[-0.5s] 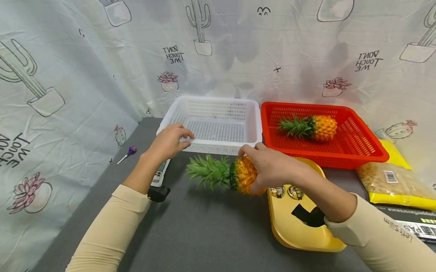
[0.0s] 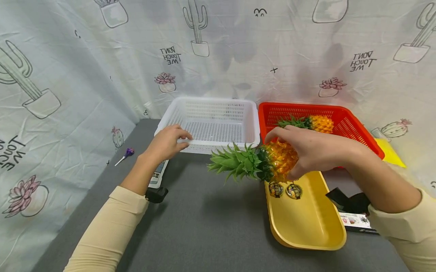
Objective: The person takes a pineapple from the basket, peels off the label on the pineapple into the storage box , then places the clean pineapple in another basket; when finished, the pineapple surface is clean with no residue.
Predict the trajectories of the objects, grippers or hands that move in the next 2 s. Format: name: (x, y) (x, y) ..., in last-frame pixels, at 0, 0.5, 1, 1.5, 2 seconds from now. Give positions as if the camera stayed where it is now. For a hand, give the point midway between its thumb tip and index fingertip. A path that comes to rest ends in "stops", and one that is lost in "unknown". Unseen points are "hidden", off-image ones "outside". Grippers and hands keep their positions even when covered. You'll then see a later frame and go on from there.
pineapple with green leaves: (264, 162) (297, 142) (315, 125) (310, 130) (308, 139)
right hand: (276, 164) (306, 145) (326, 126) (325, 131) (321, 141)

